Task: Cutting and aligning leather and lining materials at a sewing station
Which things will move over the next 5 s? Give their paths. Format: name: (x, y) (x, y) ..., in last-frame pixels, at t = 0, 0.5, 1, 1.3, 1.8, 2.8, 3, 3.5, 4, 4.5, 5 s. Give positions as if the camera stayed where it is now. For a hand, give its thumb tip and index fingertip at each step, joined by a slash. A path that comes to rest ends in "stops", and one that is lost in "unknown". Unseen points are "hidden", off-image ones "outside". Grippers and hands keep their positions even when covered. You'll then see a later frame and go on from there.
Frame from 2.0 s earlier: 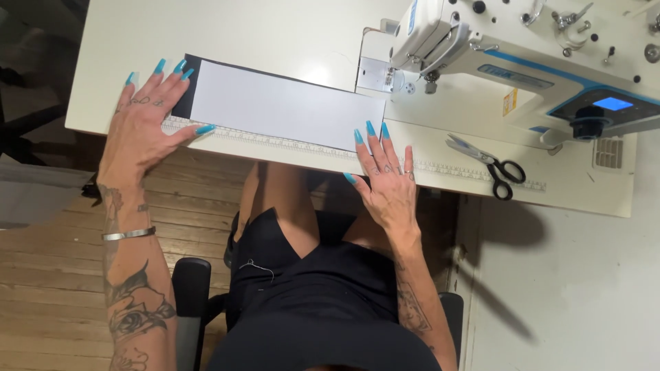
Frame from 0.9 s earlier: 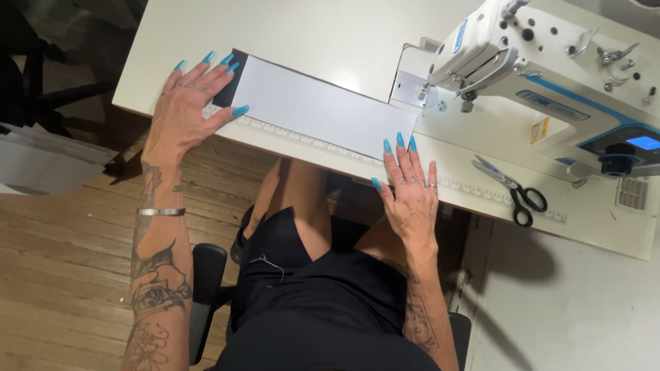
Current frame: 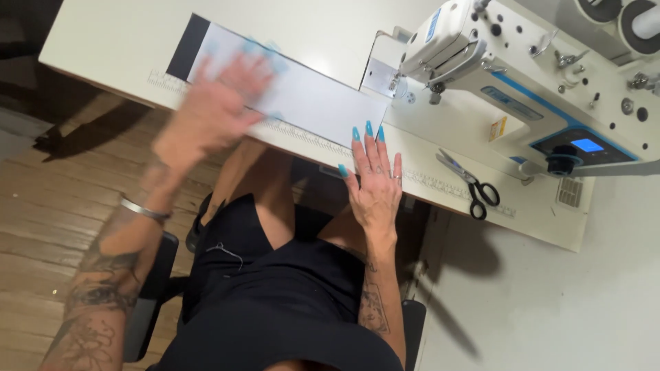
white lining and black leather strip: (280, 87) (287, 79) (303, 65) (307, 63) (307, 61) (304, 62) (305, 58) (301, 67) (305, 77) (313, 95) (301, 94)
left hand: (278, 116)/(284, 67) (323, 126)/(340, 104) (332, 109)/(353, 91) (335, 103)/(353, 82) (334, 103)/(354, 84) (336, 101)/(352, 84) (334, 103)/(353, 84) (348, 120)/(375, 93) (367, 147)/(383, 127) (370, 156)/(389, 147) (369, 190)/(378, 149)
right hand: (346, 169)/(357, 140) (347, 166)/(363, 134) (361, 152)/(373, 123) (365, 151)/(384, 119) (362, 150)/(383, 118) (359, 147)/(386, 111) (358, 148)/(385, 113) (357, 152)/(383, 119) (483, 180)/(495, 166) (552, 214)/(553, 202) (530, 207)/(531, 188)

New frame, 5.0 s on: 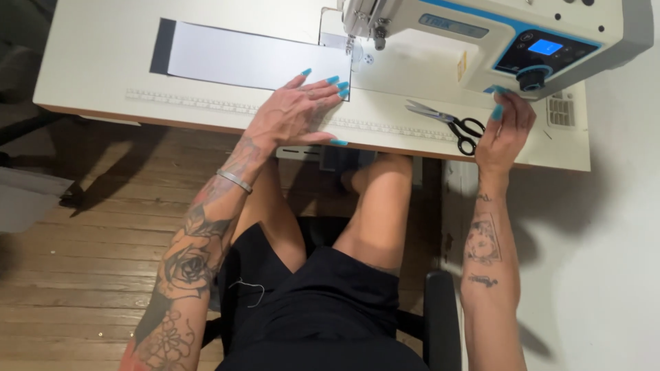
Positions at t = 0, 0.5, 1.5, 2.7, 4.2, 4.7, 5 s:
white lining and black leather strip: (253, 60) (255, 58) (254, 55) (256, 37) (330, 26) stops
left hand: (341, 137)/(342, 98) (336, 145)/(343, 96) (337, 145)/(343, 92) (316, 60)/(326, 40) (311, 28)/(320, 17) stops
right hand: (501, 109)/(499, 92) (509, 110)/(501, 98) (511, 111)/(500, 96) (513, 111)/(514, 90) (502, 99)/(493, 89) stops

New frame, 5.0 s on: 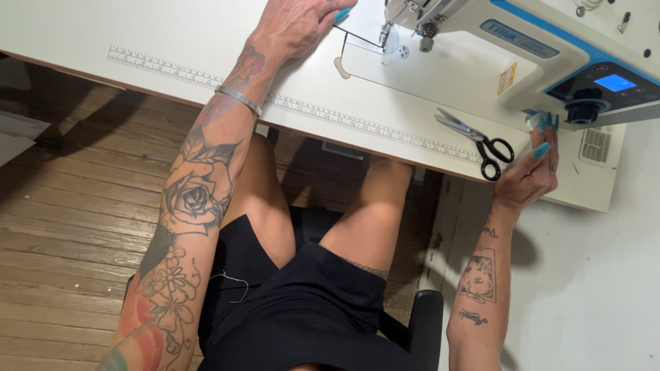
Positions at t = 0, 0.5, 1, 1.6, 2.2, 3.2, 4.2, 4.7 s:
white lining and black leather strip: (365, 16) (364, 12) (356, 1) outside outside (366, 122) (354, 186) (349, 187)
black-handled scissors: (480, 139) (480, 139) (480, 139) (480, 139) (480, 139) (480, 139) (480, 140) (481, 153)
left hand: (342, 12)/outside (340, 9)/outside outside outside outside (345, 106)/(341, 119) (340, 193)/(333, 192) (338, 199)/(331, 190)
right hand: (544, 150)/(537, 128) (545, 151)/(538, 127) (547, 156)/(555, 133) (561, 192)/(567, 175) (619, 230)/(627, 184) (447, 198)/(436, 191) (500, 176)/(508, 150) (513, 183)/(509, 167)

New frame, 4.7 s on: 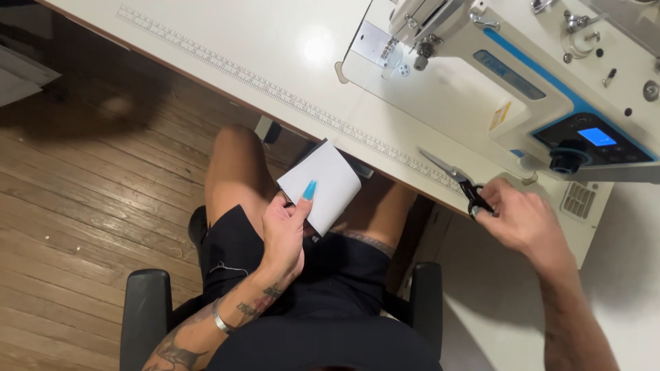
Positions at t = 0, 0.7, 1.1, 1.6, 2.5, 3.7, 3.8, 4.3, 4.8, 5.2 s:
white lining and black leather strip: (323, 185) (327, 183) (322, 177) (328, 170) (317, 193) (365, 212) (366, 213) (366, 210) (365, 226) (368, 232)
black-handled scissors: (463, 181) (369, 174) (360, 160) (365, 153) (407, 202) (416, 252) (416, 251) (411, 245) stops
left hand: (309, 194)/(305, 186) (313, 186)/(310, 189) (310, 181)/(307, 184) (315, 174)/(311, 177) (297, 179)/(291, 183) (364, 194)/(349, 201) (364, 193)/(348, 199) (361, 192)/(348, 197) (359, 207)/(353, 207) (364, 213)/(358, 213)
right hand: (485, 215)/(485, 200) (369, 198)/(381, 204) (359, 182)/(373, 187) (362, 175)/(375, 178) (414, 262)/(417, 227) (416, 301)/(421, 278) (415, 301)/(420, 277) (408, 295)/(420, 282) (403, 294)/(414, 281) (399, 297)/(412, 283)

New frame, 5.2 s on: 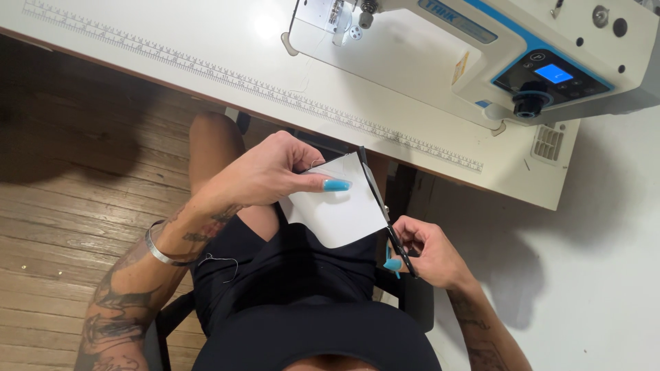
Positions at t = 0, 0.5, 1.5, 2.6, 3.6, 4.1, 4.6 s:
white lining and black leather strip: (335, 206) (336, 207) (346, 210) (344, 212) (345, 223) (346, 223) (246, 147)
black-handled scissors: (388, 217) (391, 223) (394, 232) (392, 231) (386, 224) (385, 223) (467, 206)
left hand: (328, 187)/(323, 188) (334, 195)/(329, 196) (342, 194)/(336, 195) (337, 191)/(332, 192) (340, 200)/(338, 199) (346, 208)/(344, 206) (230, 124)/(167, 148)
right hand: (379, 266)/(391, 251) (393, 274)/(391, 254) (391, 275)/(389, 252) (384, 270)/(388, 250) (373, 274)/(383, 251) (370, 264)/(384, 253) (481, 238)/(489, 216)

